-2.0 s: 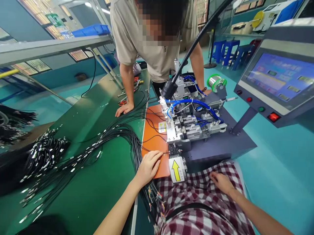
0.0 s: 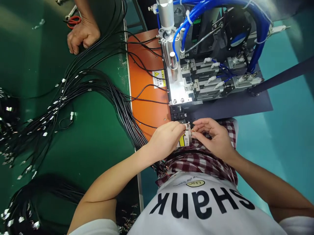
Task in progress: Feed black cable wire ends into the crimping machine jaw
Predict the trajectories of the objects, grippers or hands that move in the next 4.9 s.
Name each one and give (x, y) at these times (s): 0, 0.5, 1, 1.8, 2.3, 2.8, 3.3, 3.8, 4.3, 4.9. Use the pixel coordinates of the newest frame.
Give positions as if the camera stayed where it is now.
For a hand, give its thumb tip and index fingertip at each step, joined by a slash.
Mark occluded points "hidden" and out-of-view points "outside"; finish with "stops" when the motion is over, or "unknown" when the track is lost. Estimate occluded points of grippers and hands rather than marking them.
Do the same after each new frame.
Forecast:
black cable with stripped wire ends: (147, 125) (145, 129) (145, 129) (144, 128) (143, 129) (142, 129) (143, 130) (145, 131) stops
left hand: (185, 133)/(186, 133) (182, 131)/(183, 131) (180, 130)/(180, 129) (186, 129)/(183, 129) (181, 128)/(178, 128) (180, 128)/(178, 127) (179, 128)/(176, 129) (182, 129)/(178, 131) stops
right hand: (192, 134)/(193, 125) (194, 120)/(194, 122) (183, 131)/(186, 129) (184, 131)/(185, 133) (181, 131)/(182, 133) (181, 132)/(181, 134) (180, 131)/(180, 133) (181, 129)/(182, 130) stops

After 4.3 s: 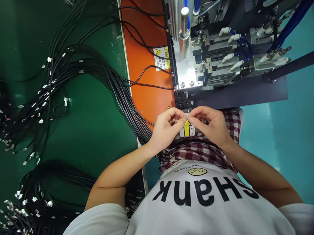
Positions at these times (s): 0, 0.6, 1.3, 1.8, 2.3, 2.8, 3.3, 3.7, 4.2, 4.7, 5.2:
black cable with stripped wire ends: (148, 121) (149, 122) (151, 121) (149, 105) (153, 101) (154, 99) (154, 98) (151, 99) (148, 101) stops
left hand: (191, 118)/(186, 120) (191, 117)/(185, 119) (192, 119)/(187, 120) (184, 107)/(187, 105) (180, 106)/(188, 103) (181, 106)/(188, 103) (185, 106)/(188, 102) (184, 106)/(187, 102) (183, 105)/(187, 102) (182, 105)/(186, 103) (182, 106)/(185, 103)
right hand: (189, 119)/(189, 118) (188, 118)/(189, 118) (192, 117)/(193, 120) (195, 101)/(197, 104) (194, 100)/(196, 103) (194, 99)/(196, 103) (195, 100)/(196, 103) (194, 98)/(195, 101) (194, 99)/(196, 102) (194, 99)/(194, 101) (193, 98)/(195, 103)

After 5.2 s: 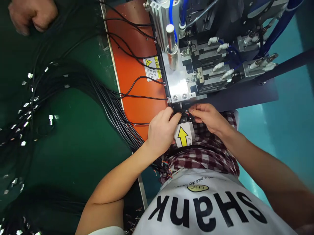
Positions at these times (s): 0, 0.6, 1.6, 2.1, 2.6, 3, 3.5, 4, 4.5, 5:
black cable with stripped wire ends: (138, 124) (138, 124) (131, 127) (126, 118) (138, 96) stops
black cable with stripped wire ends: hidden hidden hidden hidden hidden (133, 150) (150, 156) (131, 134) (131, 132) (129, 131)
left hand: (176, 119)/(179, 115) (173, 119)/(179, 116) (156, 134)/(163, 122) (152, 118)/(159, 106) (128, 89)/(131, 88) (134, 145)/(138, 147) (145, 158)/(151, 156) (180, 146)/(180, 139) (185, 137)/(188, 133) (185, 137)/(185, 131)
right hand: (187, 109)/(190, 114) (191, 114)/(191, 116) (189, 111)/(191, 115) (209, 121)/(203, 122) (223, 126)/(218, 125) unknown

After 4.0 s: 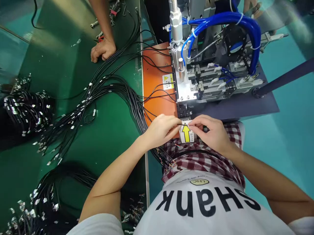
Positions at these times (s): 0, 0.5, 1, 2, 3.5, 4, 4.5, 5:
left hand: (182, 128)/(183, 125) (185, 120)/(188, 119) (185, 119)/(186, 117) (186, 117)/(184, 116) stops
right hand: (192, 128)/(190, 125) (195, 120)/(195, 118) (187, 119)/(188, 120) (183, 120)/(185, 122) (186, 118)/(187, 121) (186, 118)/(187, 120) stops

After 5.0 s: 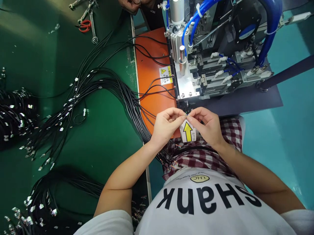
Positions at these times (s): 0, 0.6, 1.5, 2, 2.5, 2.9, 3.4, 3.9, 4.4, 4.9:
black cable with stripped wire ends: (149, 113) (149, 112) (149, 113) (149, 113) (150, 113) (154, 110) (155, 106) stops
left hand: (189, 117)/(186, 117) (192, 122)/(187, 118) (191, 120)/(187, 120) (190, 119)/(186, 120) (190, 117)/(186, 119) (185, 120)/(189, 118) (181, 111)/(186, 109) stops
right hand: (189, 117)/(190, 118) (190, 117)/(191, 120) (190, 120)/(191, 121) (191, 118)/(189, 118) (188, 116)/(189, 118) (196, 115)/(197, 118) (192, 106)/(194, 109) stops

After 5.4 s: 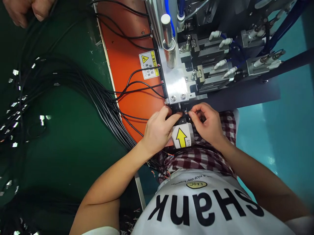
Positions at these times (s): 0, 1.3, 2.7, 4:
black cable with stripped wire ends: (135, 117) (134, 119) (138, 109) (138, 109)
black cable with stripped wire ends: hidden hidden (123, 135) (132, 139)
left hand: (173, 120)/(180, 114) (172, 121)/(177, 117) (156, 149)/(160, 141) (185, 143)/(187, 141)
right hand: (190, 113)/(191, 115) (196, 115)/(191, 110) (214, 123)/(211, 124) (192, 141)/(192, 137)

